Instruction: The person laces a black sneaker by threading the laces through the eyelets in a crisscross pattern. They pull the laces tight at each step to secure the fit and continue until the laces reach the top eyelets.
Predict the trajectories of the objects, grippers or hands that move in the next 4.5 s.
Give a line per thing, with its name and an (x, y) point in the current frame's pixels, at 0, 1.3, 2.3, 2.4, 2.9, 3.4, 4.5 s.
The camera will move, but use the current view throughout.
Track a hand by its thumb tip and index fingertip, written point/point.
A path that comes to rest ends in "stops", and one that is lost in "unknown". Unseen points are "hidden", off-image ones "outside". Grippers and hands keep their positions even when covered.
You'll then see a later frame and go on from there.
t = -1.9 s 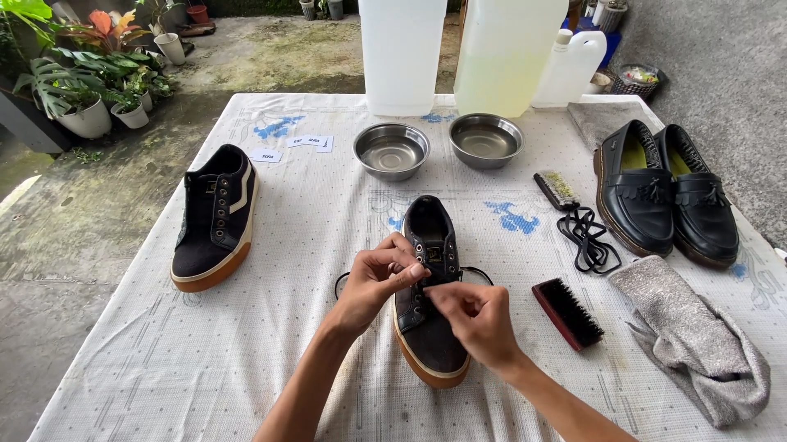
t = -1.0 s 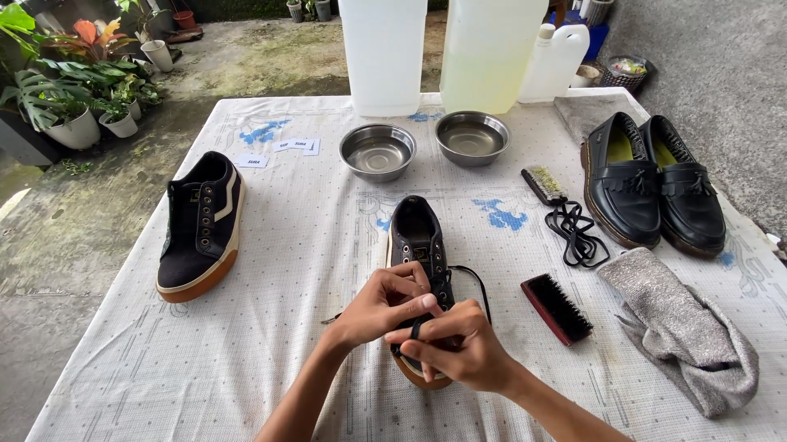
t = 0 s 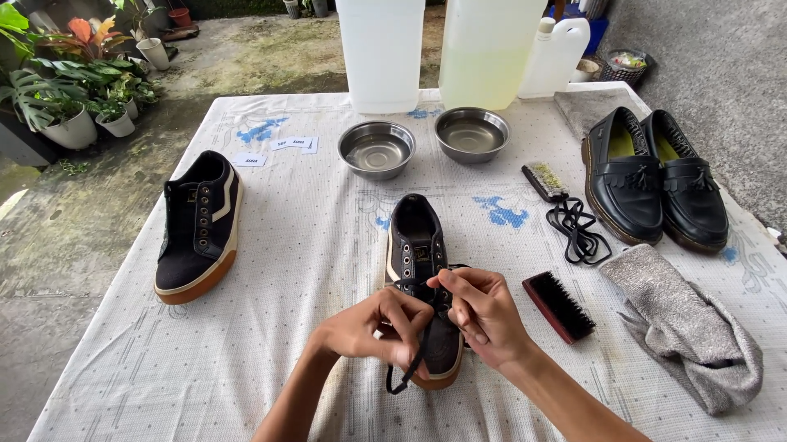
black shoelace: (423, 319) (436, 323) (406, 306) (407, 306) (416, 299) (415, 294) (412, 299)
left hand: (408, 361)/(417, 368) (439, 341)/(442, 333) (408, 309)/(419, 279) (410, 307)/(418, 282) (415, 291)/(416, 287) (426, 294)/(420, 280) (393, 270)/(390, 274)
right hand: (444, 275)/(431, 286) (451, 290)/(419, 273) (418, 292)/(419, 292) (419, 295)/(417, 295) (436, 274)/(434, 290) (428, 273)/(428, 285) (434, 288)/(454, 310)

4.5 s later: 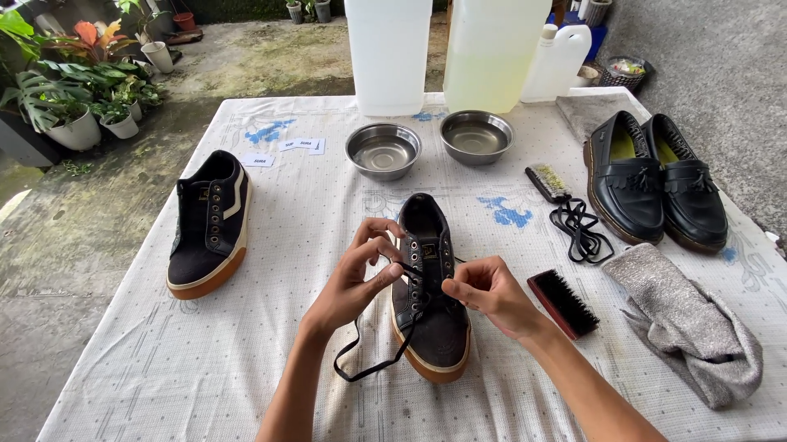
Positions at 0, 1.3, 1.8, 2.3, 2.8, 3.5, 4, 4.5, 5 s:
black shoelace: (421, 295) (425, 296) (433, 283) (433, 302) (433, 285) (425, 292) (427, 285) (445, 311) (446, 316)
left hand: (404, 266)/(400, 269) (427, 281)/(424, 281) (430, 292)/(428, 291) (432, 287)/(434, 300) (426, 279)/(426, 293) (417, 273)/(416, 290) (411, 265)/(413, 276) (434, 305)/(430, 284) (449, 305)/(439, 298)
right hand: (442, 284)/(461, 306) (457, 282)/(449, 267) (499, 262)/(495, 286) (458, 269)/(441, 253) (477, 269)/(467, 296) (440, 280)/(439, 272) (446, 265)/(452, 290) (524, 227)/(513, 230) (484, 244)/(491, 236)

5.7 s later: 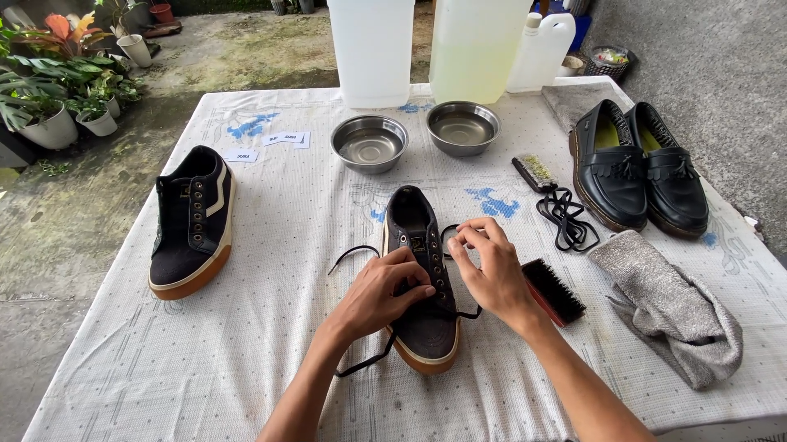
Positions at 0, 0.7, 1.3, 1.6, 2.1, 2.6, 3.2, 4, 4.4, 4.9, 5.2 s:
black shoelace: (433, 304) (423, 299) (427, 294) (431, 292) (428, 292) (428, 285) (427, 282) (432, 299) (413, 281) (436, 289) (449, 290)
left hand: (432, 291)/(426, 290) (435, 303)/(418, 302) (439, 294)/(428, 299) (446, 292)/(430, 296) (434, 287)/(406, 299) (435, 275)/(431, 279) (432, 281)/(423, 289) (434, 274)/(442, 268) (405, 252)/(404, 243) (386, 243)/(398, 237) (434, 289)/(430, 260)
right hand: (451, 241)/(455, 255) (429, 272)/(450, 297) (430, 260)/(464, 283) (428, 263)/(466, 286) (432, 264)/(465, 284) (436, 261)/(465, 288) (439, 259)/(424, 262) (429, 329)/(439, 352) (422, 281)/(432, 279) (439, 260)/(441, 260) (450, 265)/(446, 258)

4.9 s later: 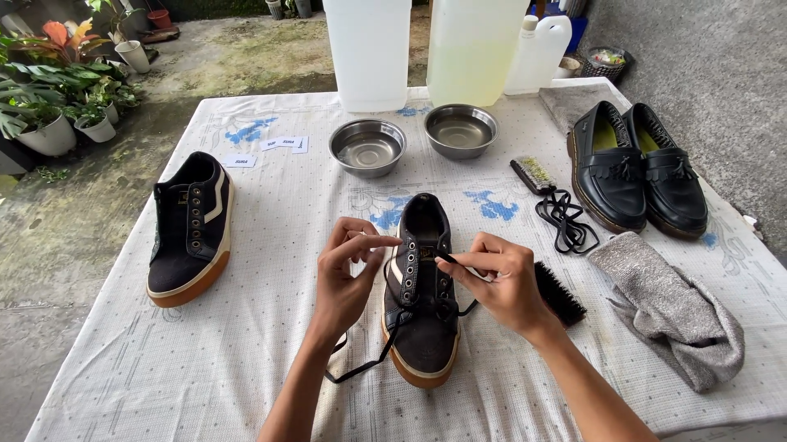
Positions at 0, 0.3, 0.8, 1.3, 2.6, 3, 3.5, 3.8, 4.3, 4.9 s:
black shoelace: (437, 295) (450, 294) (455, 300) (456, 300) (464, 303) (472, 304) (457, 301) (462, 305) (461, 303) (422, 316)
left hand: (386, 248)/(398, 242) (435, 295)/(430, 265) (446, 299)/(446, 295) (438, 287)/(434, 285) (456, 318)/(451, 297) (452, 305)/(448, 298) (453, 303)/(446, 296) (452, 307)/(445, 298) (436, 311)/(437, 279) (400, 266)/(419, 243)
right hand: (439, 265)/(441, 265) (450, 271)/(446, 263) (449, 289)/(442, 277) (483, 295)/(478, 285) (509, 299)/(512, 295) (521, 316)/(525, 295) (470, 299)/(466, 298) (479, 309)/(479, 306) (507, 288)/(506, 286) (420, 404)/(421, 305)

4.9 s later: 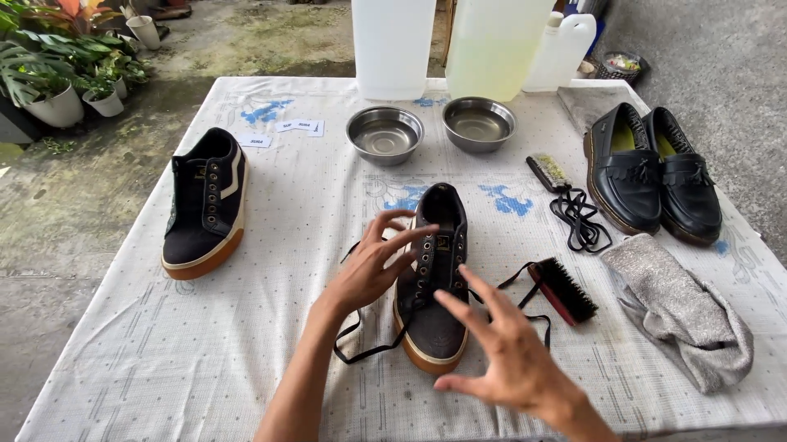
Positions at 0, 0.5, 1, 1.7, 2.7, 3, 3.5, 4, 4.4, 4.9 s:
black shoelace: (455, 301) (455, 301) (455, 301) (433, 296) (425, 296) (424, 291) (436, 287) (438, 287) (441, 282) (444, 284)
left hand: (416, 252)/(436, 231) (422, 243)/(419, 234) (424, 269)/(421, 264) (424, 287)/(423, 275) (422, 286)/(423, 283) (426, 294)/(424, 284) (422, 287)/(425, 278) (430, 292)/(425, 285) (427, 286)/(421, 283) (423, 286)/(419, 282)
right hand: (432, 388)/(436, 292) (464, 359)/(436, 310) (440, 377)/(437, 306) (447, 367)/(445, 303) (457, 328)/(451, 296) (426, 289)/(436, 280) (453, 293)/(455, 290) (440, 294)/(447, 294) (447, 295)/(455, 291) (461, 293)/(454, 298)

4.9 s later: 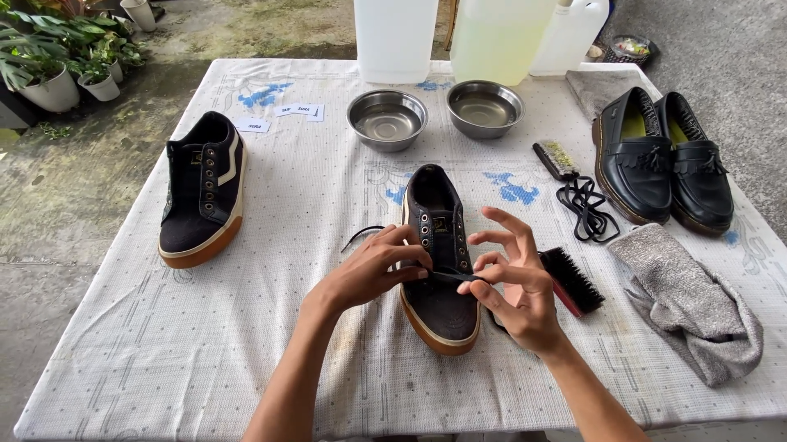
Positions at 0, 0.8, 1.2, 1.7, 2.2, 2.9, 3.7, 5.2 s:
black shoelace: (453, 277) (457, 276) (454, 284) (467, 276) (456, 281) (474, 285) (458, 287) (461, 279)
left hand: (428, 277)/(425, 273) (431, 278)/(424, 275) (443, 294)/(435, 290) (432, 282)/(423, 283) (439, 288)/(429, 291) (431, 288)/(427, 286) (453, 292)/(449, 296) (454, 285)/(447, 286)
right hand: (468, 286)/(461, 290) (482, 285)/(472, 298) (452, 294)/(466, 241) (501, 279)/(497, 274) (472, 327)/(458, 284) (496, 278)/(486, 281) (464, 294)/(466, 293) (463, 288)/(470, 293)

